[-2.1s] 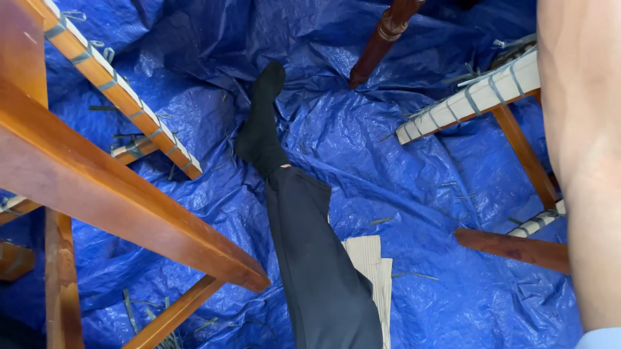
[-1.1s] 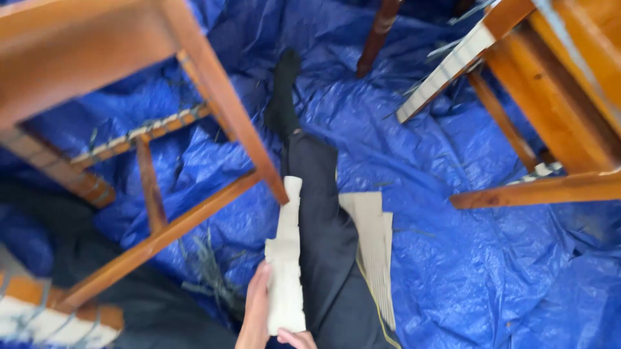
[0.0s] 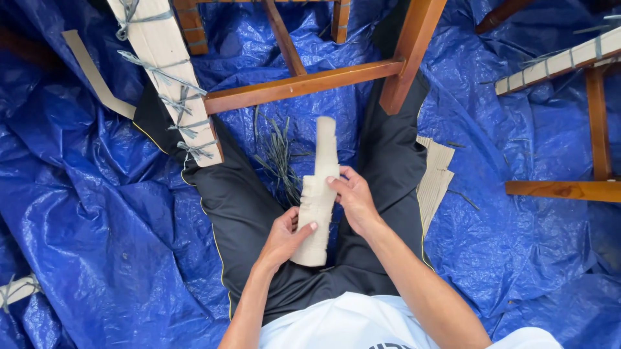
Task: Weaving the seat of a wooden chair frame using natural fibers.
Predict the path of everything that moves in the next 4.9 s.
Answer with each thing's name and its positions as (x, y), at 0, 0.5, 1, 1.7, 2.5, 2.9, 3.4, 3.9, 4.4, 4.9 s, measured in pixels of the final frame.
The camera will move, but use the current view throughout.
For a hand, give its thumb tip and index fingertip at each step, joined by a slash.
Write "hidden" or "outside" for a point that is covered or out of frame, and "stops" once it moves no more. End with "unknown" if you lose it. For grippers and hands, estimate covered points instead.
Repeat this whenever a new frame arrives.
notched cardboard piece: (318, 194) (322, 196) (343, 183) (334, 181) stops
long straight cardboard strip: (95, 80) (95, 80) (95, 80) (90, 176) (293, 128) (289, 101) (291, 96) (300, 95) stops
left hand: (317, 225)/(315, 212) (244, 217)/(246, 209) (99, 125)/(109, 126) (115, 189)/(107, 179) (254, 207)/(252, 198) (248, 114)/(247, 88) (253, 111)/(252, 90) (252, 111)/(254, 92) (255, 122)/(254, 93) (240, 107)/(236, 99)
right hand: (330, 178)/(329, 172) (344, 174)/(343, 168) (342, 163)/(348, 158) (276, 185)/(274, 181) (320, 156)/(323, 125) (301, 115)/(287, 84) (343, 91)/(336, 72) (363, 87)/(361, 63) (375, 95)/(375, 74) (387, 73)/(389, 70)

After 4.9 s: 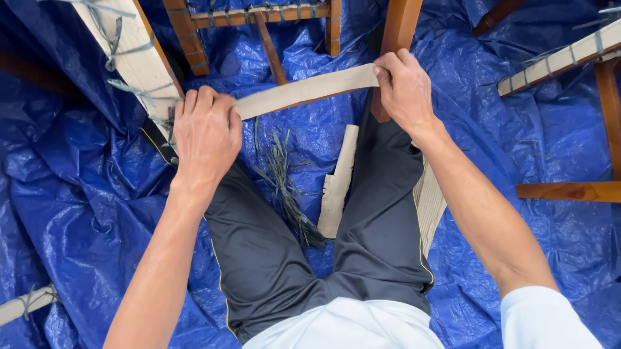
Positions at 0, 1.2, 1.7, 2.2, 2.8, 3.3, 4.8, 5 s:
long straight cardboard strip: (296, 93) (303, 93) (297, 95) (286, 101) (283, 98) (278, 93) (285, 111) (281, 110)
bundle of grey-blue ties: (284, 188) (284, 188) (284, 188) (284, 188) (284, 188) (284, 188) (323, 195) (333, 193)
left hand: (236, 110)/(232, 102) (294, 104)/(290, 86) (269, 107)/(262, 94) (243, 117)/(239, 103) (276, 103)/(269, 95) (258, 102)/(250, 90) (257, 118)/(251, 109) (255, 117)/(248, 108)
right hand: (378, 69)/(379, 66) (326, 95)/(324, 75) (329, 88)/(327, 74) (333, 92)/(329, 77) (332, 88)/(328, 72) (337, 93)/(342, 69) (321, 217)/(326, 211) (326, 219)/(330, 217)

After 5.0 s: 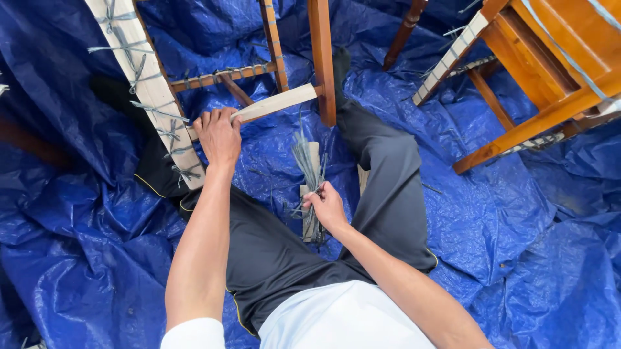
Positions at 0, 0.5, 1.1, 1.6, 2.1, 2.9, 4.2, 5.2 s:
bundle of grey-blue ties: (314, 186) (309, 146) (357, 75) (382, 62) (357, 78) (271, 145) (284, 128) (284, 128)
single grey-blue tie: hidden hidden hidden hidden hidden hidden (282, 205) (276, 186)
left hand: (241, 118)/(235, 112) (242, 113)/(237, 108) (244, 113)/(238, 108) (249, 115)/(246, 107) (232, 118)/(238, 112) (230, 117)/(232, 112) (224, 114)/(228, 99) (239, 118)/(228, 104)
right hand: (311, 193)/(314, 193) (316, 146)/(310, 143) (320, 84)/(323, 83) (312, 86)/(312, 84) (292, 107)/(295, 111) (299, 181)/(295, 166) (290, 228)/(284, 219) (273, 167)/(276, 171)

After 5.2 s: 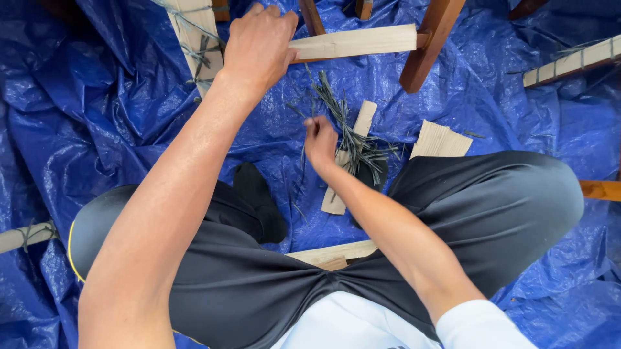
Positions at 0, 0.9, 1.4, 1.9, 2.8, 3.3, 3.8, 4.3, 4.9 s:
long straight cardboard strip: (325, 46) (321, 43) (318, 50) (325, 45) (335, 29) (330, 35) (329, 41) (322, 46) (316, 48)
single grey-blue tie: (306, 141) (300, 96) (306, 88) (310, 44) (316, 48) (324, 35) (323, 65) (316, 51) (311, 55)
left hand: (292, 55)/(285, 30) (299, 46)/(286, 40) (314, 31)/(298, 40) (311, 24)/(302, 25) (315, 34)/(316, 27) (317, 33)/(308, 34) (314, 28)/(304, 22) (311, 30)/(301, 20) (303, 23)/(300, 15)
right hand: (311, 119)/(312, 125) (318, 40)/(299, 55) (313, 48)/(294, 62) (309, 56)/(297, 85) (314, 5)/(315, 26) outside (323, 99)/(321, 80) (299, 81)/(298, 72) (317, 96)/(315, 106)

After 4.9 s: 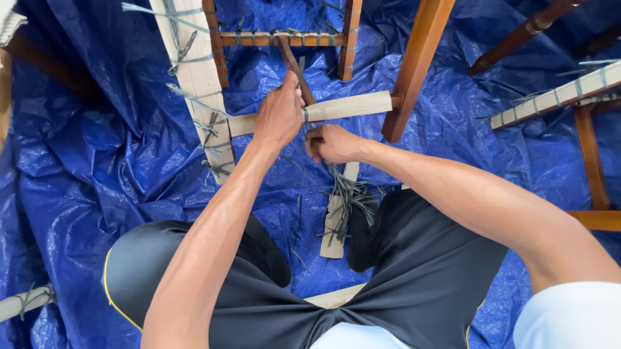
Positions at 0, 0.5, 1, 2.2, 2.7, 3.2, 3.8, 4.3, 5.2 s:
single grey-blue tie: (306, 114) (317, 103) (307, 118) stops
left hand: (298, 91)/(295, 85) (315, 107)/(316, 99) (302, 93)/(297, 96) (290, 106)/(287, 100) (296, 117)/(298, 105) (291, 112)/(296, 105) (288, 135)/(293, 135) (289, 149)/(293, 149) (304, 99)/(300, 102)
right hand: (313, 147)/(312, 156) (328, 85)/(328, 94) (346, 65)/(351, 47) (304, 105)/(302, 117) (304, 110)/(307, 118) (309, 113)/(311, 106) (320, 94)/(317, 93) (306, 105)/(310, 102) (306, 113)/(300, 111)

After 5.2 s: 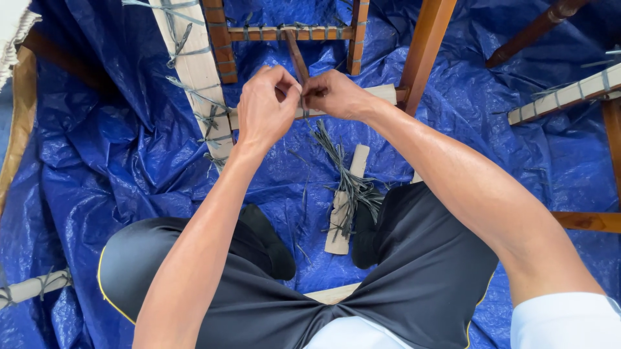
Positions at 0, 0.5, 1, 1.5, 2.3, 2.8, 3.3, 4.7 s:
single grey-blue tie: hidden hidden hidden (300, 207) (300, 207) (300, 207) (299, 209) (274, 151)
left hand: (297, 87)/(293, 91) (293, 102)/(293, 83) (295, 102)/(289, 88) (292, 101)/(290, 96) (288, 103)/(281, 94) (287, 99)/(281, 92) (283, 99)/(278, 93) (286, 105)/(281, 104)
right hand: (304, 103)/(298, 102) (304, 102)/(303, 106) (305, 101)/(304, 92) (303, 98)/(309, 89) (303, 181)/(308, 174) (301, 202)/(308, 193) (303, 199)/(311, 187) (289, 123)/(286, 117)

